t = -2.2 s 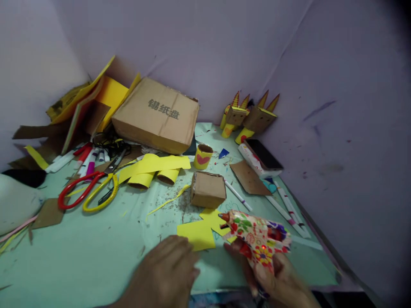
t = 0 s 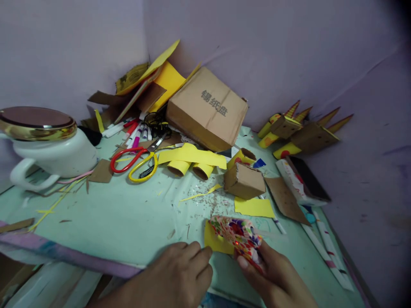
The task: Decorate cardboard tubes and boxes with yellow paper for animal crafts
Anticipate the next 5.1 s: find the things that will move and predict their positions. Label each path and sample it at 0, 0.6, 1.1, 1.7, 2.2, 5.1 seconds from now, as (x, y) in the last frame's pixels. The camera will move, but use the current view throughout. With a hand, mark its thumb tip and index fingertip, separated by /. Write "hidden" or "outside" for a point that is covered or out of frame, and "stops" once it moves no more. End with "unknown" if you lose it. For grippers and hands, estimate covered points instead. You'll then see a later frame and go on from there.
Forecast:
floral hot glue gun: (239, 236) (238, 237) (242, 247) (240, 249) (237, 250) (284, 270)
left hand: (205, 281)/(208, 275) (205, 283)/(206, 281) (191, 231)/(200, 231) (205, 220)/(200, 215) stops
right hand: (236, 256)/(233, 253) (235, 257)/(232, 257) (241, 273)/(235, 261) (241, 275)/(235, 269) (240, 277)/(230, 263) (288, 300)/(278, 288)

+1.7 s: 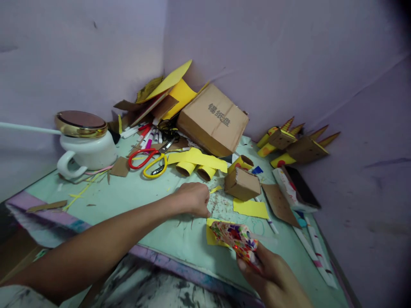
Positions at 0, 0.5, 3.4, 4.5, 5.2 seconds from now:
floral hot glue gun: (237, 239) (234, 240) (274, 260) (229, 229) (237, 230)
right hand: (237, 258)/(232, 256) (236, 260)/(227, 251) (275, 283)/(269, 276) (240, 247)/(233, 245) (246, 249)/(235, 240)

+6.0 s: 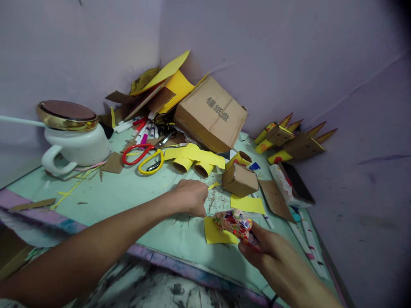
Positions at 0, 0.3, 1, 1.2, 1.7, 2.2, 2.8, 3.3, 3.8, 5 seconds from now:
floral hot glue gun: (236, 225) (255, 229) (249, 229) (255, 230) (269, 240) (261, 227) (264, 245) (271, 259) (257, 232) (264, 235)
right hand: (243, 243)/(235, 240) (256, 244)/(250, 241) (250, 242)/(240, 234) (255, 244)/(248, 241) (273, 253)/(263, 242) (259, 239)/(253, 232) (265, 260)/(257, 254) (274, 277)/(261, 262) (256, 246)/(249, 242) (267, 251)/(259, 250)

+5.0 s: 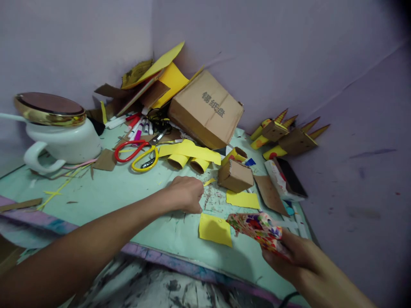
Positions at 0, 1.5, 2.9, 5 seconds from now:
floral hot glue gun: (258, 229) (257, 247) (238, 228) (273, 158)
left hand: (197, 208)/(195, 205) (198, 209)/(195, 205) (197, 208)/(195, 205) (198, 199)/(193, 205)
right hand: (261, 244)/(253, 244) (261, 265)/(254, 270) (241, 244)/(234, 236) (262, 179)/(261, 175)

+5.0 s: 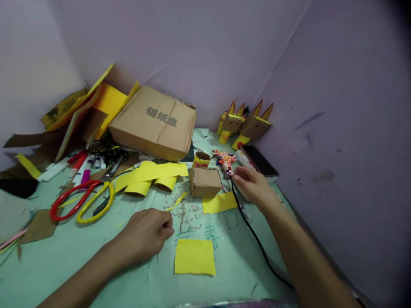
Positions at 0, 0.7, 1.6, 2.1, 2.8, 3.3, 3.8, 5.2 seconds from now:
yellow paper rectangle: (195, 257) (196, 257) (197, 248) (208, 213) (208, 175) (209, 164) (207, 160) (210, 170)
left hand: (167, 229)/(163, 238) (167, 261)/(169, 263) (166, 259)/(172, 267) (198, 216)/(200, 219) (197, 164)/(192, 162) (196, 157)/(190, 160) (196, 150)/(192, 151) (198, 161)/(195, 163)
right hand: (230, 178)/(229, 174) (225, 276)/(224, 281) (228, 257)/(221, 262) (221, 212)/(215, 215) (231, 170)/(232, 172) (225, 160)/(227, 162) (225, 156)/(228, 158) (226, 162)/(231, 167)

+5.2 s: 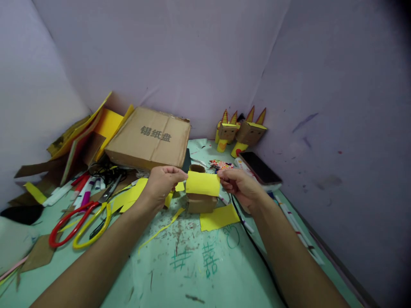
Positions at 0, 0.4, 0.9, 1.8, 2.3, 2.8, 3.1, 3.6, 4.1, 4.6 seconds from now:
left hand: (188, 177)/(186, 178) (186, 175)/(183, 177) (188, 180)/(184, 181) (187, 185)/(179, 187) (187, 188)/(184, 188) (186, 189)/(184, 188) (186, 189)/(183, 188) (187, 189)/(183, 188) (172, 180)/(176, 181) (187, 217)/(197, 191)
right hand: (218, 176)/(224, 179) (218, 176)/(223, 178) (217, 176)/(220, 178) (216, 181)/(222, 184) (215, 182)/(220, 185) (214, 182)/(216, 185) (213, 182)/(215, 185) (213, 183)/(215, 185) (225, 181)/(221, 179) (196, 217)/(191, 191)

